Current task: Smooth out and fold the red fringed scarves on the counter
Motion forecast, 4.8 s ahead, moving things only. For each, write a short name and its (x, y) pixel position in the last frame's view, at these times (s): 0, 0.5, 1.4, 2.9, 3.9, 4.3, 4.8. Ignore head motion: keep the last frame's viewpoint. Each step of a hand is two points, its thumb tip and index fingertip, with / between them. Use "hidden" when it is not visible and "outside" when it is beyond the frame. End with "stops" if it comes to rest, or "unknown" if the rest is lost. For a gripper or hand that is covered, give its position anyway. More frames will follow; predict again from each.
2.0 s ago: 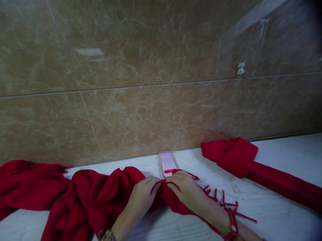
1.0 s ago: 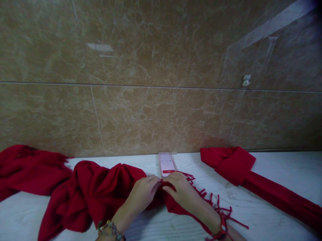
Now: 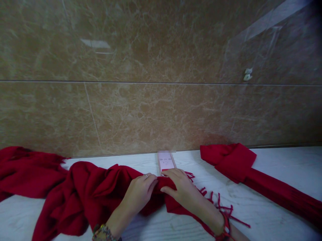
left hand: (154, 181)/(157, 185) (147, 177)/(150, 179) (153, 180)/(155, 183) (151, 181)/(154, 182) (148, 176)/(152, 177) (149, 180)/(154, 179) (151, 183)/(155, 181)
right hand: (164, 185)/(161, 178) (169, 180)/(166, 173) (166, 181)/(161, 179) (169, 180)/(164, 183) (177, 167)/(175, 168) (174, 171)/(170, 176) (170, 174)/(167, 178)

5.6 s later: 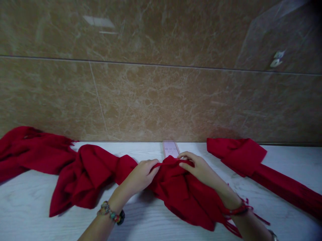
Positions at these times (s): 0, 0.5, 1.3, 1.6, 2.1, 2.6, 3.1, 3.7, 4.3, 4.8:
red fringed scarf: (153, 182) (158, 185) (158, 187) (160, 182) (160, 182) (160, 183) (154, 190) (156, 178) (155, 186) (155, 187)
left hand: (159, 166)/(162, 173) (161, 167)/(161, 176) (160, 170)/(162, 174) (157, 168)/(159, 176) (155, 169)/(157, 175) (156, 168)/(159, 173) (155, 168)/(158, 174) (149, 163)/(151, 169) (152, 164)/(154, 170) (153, 168)/(155, 175)
right hand: (180, 164)/(176, 160) (177, 163)/(175, 165) (169, 172)/(166, 165) (180, 158)/(180, 165) (177, 162)/(176, 167) (174, 166)/(170, 168) (172, 170)/(168, 156) (186, 153)/(185, 157) (176, 162)/(170, 164) (165, 174)/(162, 165)

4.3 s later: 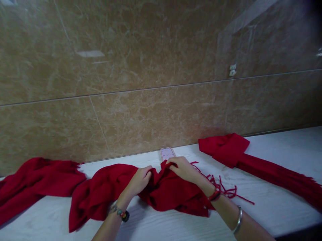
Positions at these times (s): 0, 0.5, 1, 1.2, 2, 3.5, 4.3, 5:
red fringed scarf: (156, 187) (155, 188) (156, 189) (158, 188) (158, 192) (157, 189) (162, 188) (167, 187)
right hand: (170, 164)/(166, 167) (162, 176)/(158, 169) (169, 162)/(169, 165) (173, 160)/(173, 160) (161, 177)/(157, 169) (170, 163)/(169, 165) (169, 166)/(165, 161) (164, 172)/(159, 162)

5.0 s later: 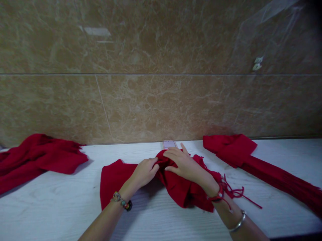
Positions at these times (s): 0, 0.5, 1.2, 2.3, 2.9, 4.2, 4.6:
red fringed scarf: (169, 177) (171, 176) (173, 175) (176, 181) (177, 174) (178, 176) (179, 181)
left hand: (157, 164)/(160, 168) (155, 162)/(158, 167) (153, 160)/(157, 166) (156, 162)/(161, 165) (151, 159)/(156, 155) (152, 158)/(158, 158) (156, 159)/(159, 163)
right hand: (168, 163)/(163, 153) (174, 153)/(173, 156) (177, 148)/(175, 152) (164, 160)/(161, 160) (186, 143)/(186, 148) (173, 153)/(167, 142) (167, 156)/(157, 148)

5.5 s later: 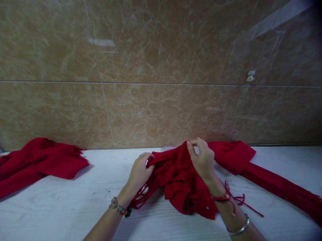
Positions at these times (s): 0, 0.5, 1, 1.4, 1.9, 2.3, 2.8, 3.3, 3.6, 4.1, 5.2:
red fringed scarf: (180, 179) (180, 187) (184, 181) (184, 186) (182, 186) (184, 181) (186, 178) (190, 185) (190, 186) (187, 180) (190, 185)
left hand: (151, 165)/(155, 161) (154, 165)/(159, 163) (155, 161)/(156, 161) (158, 164)/(160, 166) (164, 166)/(161, 161) (151, 158)/(153, 159) (162, 151)/(164, 154) (169, 159)/(172, 159) (175, 162)/(172, 161) (157, 154)/(163, 154) (174, 164)/(176, 165)
right hand: (190, 142)/(189, 147) (170, 161)/(164, 152) (200, 149)/(192, 146) (174, 163)/(163, 150) (173, 153)/(170, 156) (185, 146)/(182, 149) (193, 142)/(192, 145) (182, 160)/(178, 159) (187, 156)/(184, 154) (193, 145)/(189, 144) (185, 154)/(180, 155)

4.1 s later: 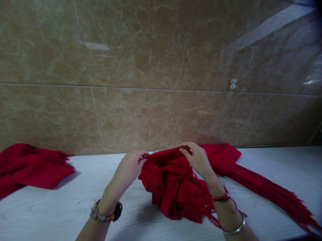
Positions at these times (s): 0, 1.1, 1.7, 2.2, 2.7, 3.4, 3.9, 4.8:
left hand: (146, 159)/(152, 159) (161, 169)/(163, 170) (161, 164)/(159, 169) (154, 164)/(157, 165) (153, 160)/(157, 163) (145, 158)/(151, 159) (152, 159)/(156, 161) (152, 166)/(154, 160)
right hand: (181, 150)/(178, 148) (173, 158)/(168, 159) (179, 148)/(177, 149) (175, 153)/(174, 155) (165, 162)/(161, 152) (169, 155)/(167, 146) (162, 164)/(158, 159) (178, 153)/(172, 153)

